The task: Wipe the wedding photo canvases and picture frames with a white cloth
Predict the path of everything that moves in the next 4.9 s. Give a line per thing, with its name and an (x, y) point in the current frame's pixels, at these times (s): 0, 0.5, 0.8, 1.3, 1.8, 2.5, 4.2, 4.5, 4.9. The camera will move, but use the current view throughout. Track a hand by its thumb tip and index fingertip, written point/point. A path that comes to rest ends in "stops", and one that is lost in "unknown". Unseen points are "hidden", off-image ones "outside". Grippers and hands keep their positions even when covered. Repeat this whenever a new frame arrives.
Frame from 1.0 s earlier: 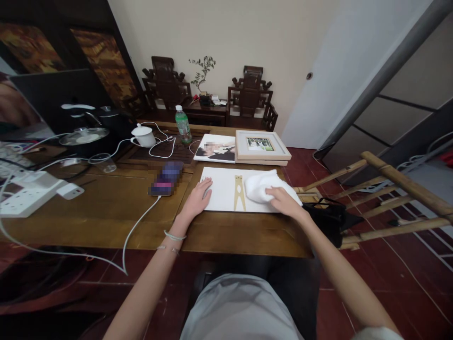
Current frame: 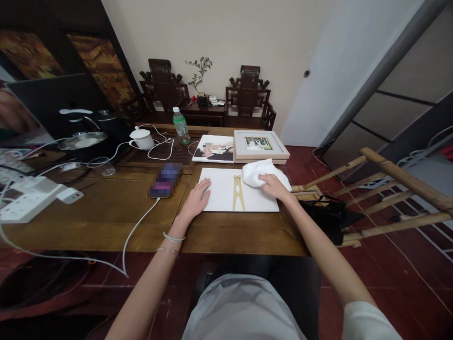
white cloth: (262, 174) (268, 204) (262, 189) (261, 186) (262, 178) (266, 201) (243, 199) (240, 200) (236, 200)
right hand: (266, 187)/(262, 187) (278, 224)/(271, 228) (273, 205)/(271, 205) (268, 201)/(264, 203) (268, 192)/(265, 193) (280, 220)/(274, 224) (247, 221)/(232, 223) unknown

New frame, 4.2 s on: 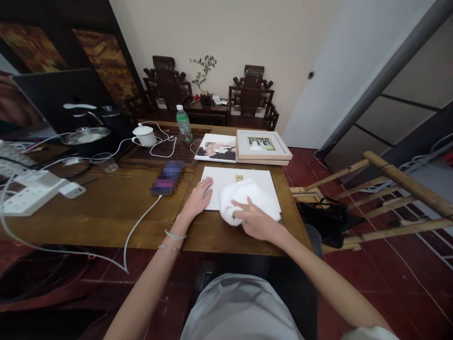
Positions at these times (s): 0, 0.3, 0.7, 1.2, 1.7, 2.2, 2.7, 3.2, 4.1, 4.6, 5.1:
white cloth: (245, 199) (242, 199) (238, 200) (242, 174) (236, 193) (221, 166) (267, 172) (266, 187) (264, 187) (265, 175) (264, 187)

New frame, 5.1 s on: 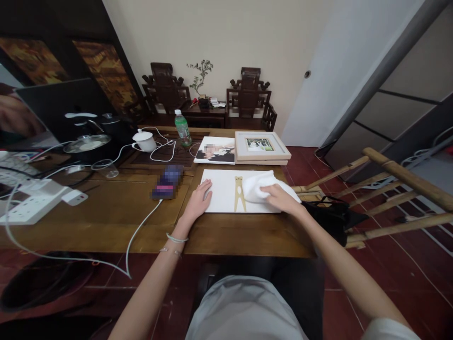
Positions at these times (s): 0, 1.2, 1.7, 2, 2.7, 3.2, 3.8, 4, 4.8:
white cloth: (264, 187) (251, 173) (247, 201) (244, 173) (239, 183) (243, 202) (228, 179) (227, 200) (229, 170)
left hand: (212, 191)/(215, 184) (212, 191)/(214, 184) (212, 192)/(214, 182) (211, 191)/(214, 182) (211, 191)/(214, 182) (212, 191)/(214, 182) (203, 183)/(207, 174) (201, 182)/(208, 175) (212, 192)/(216, 184)
right hand: (270, 198)/(264, 201) (246, 186)/(237, 184) (247, 220)/(234, 221) (240, 186)/(230, 185) (238, 197)/(228, 198) (235, 221)/(223, 218) (220, 197)/(209, 194) (226, 219)/(216, 224) (217, 172)/(212, 172)

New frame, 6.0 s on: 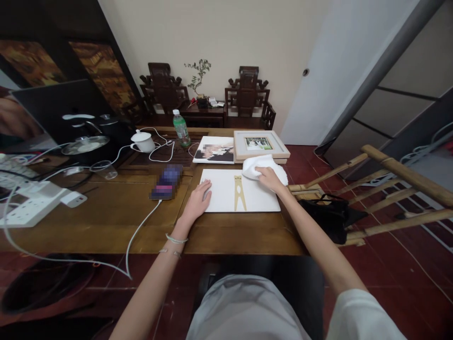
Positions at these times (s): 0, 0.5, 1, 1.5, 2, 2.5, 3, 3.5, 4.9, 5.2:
white cloth: (262, 168) (266, 194) (261, 170) (266, 199) (240, 177) (242, 187) (245, 192) (239, 175) (235, 167) (264, 171)
right hand: (262, 178)/(258, 179) (276, 209)/(273, 211) (261, 181)/(256, 182) (279, 214)/(274, 217) (242, 192)/(232, 192) (244, 201)/(234, 204) (240, 213)/(228, 210) (231, 188)/(222, 185) (226, 168)/(220, 169) (265, 178)/(257, 180)

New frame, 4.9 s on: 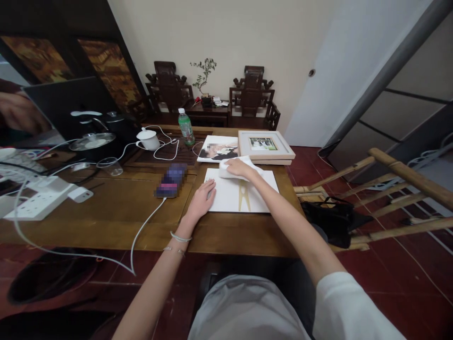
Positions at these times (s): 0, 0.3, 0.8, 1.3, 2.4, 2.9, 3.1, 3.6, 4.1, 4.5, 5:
white cloth: (239, 167) (269, 172) (269, 184) (268, 187) (248, 202) (229, 179) (228, 196) (228, 170) (267, 172) (272, 202) (266, 173)
left hand: (217, 189)/(219, 184) (217, 190)/(219, 184) (217, 189)/(219, 184) (216, 190)/(219, 184) (216, 190)/(219, 184) (210, 183)/(214, 175) (208, 182)/(215, 176) (216, 190)/(218, 183) stops
right hand: (231, 168)/(225, 168) (269, 179)/(261, 180) (275, 193)/(270, 195) (274, 202)/(270, 204) (254, 216)/(247, 222) (224, 198)/(213, 199) (232, 210)/(224, 218) (218, 177)/(212, 177) (264, 180)/(257, 181) (285, 218)/(282, 221) (266, 187)/(258, 187)

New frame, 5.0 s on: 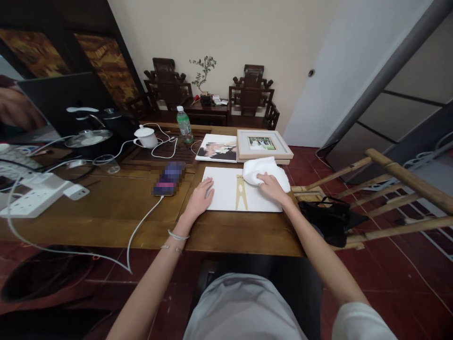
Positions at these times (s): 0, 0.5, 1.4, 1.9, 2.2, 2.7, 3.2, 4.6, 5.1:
white cloth: (263, 172) (267, 190) (267, 186) (245, 187) (240, 195) (227, 183) (283, 192) (304, 243) (303, 181)
wedding photo canvas with white back and gold stand: (240, 189) (240, 189) (240, 189) (240, 189) (240, 189) (240, 189) (241, 191) (257, 212) (231, 205)
right hand: (263, 186)/(256, 186) (279, 205)/(277, 207) (276, 200)/(274, 202) (244, 207)/(233, 207) (251, 212)/(243, 218) (226, 202)/(215, 205) (284, 212)/(271, 206) (285, 198)/(282, 197) (301, 200)/(304, 207)

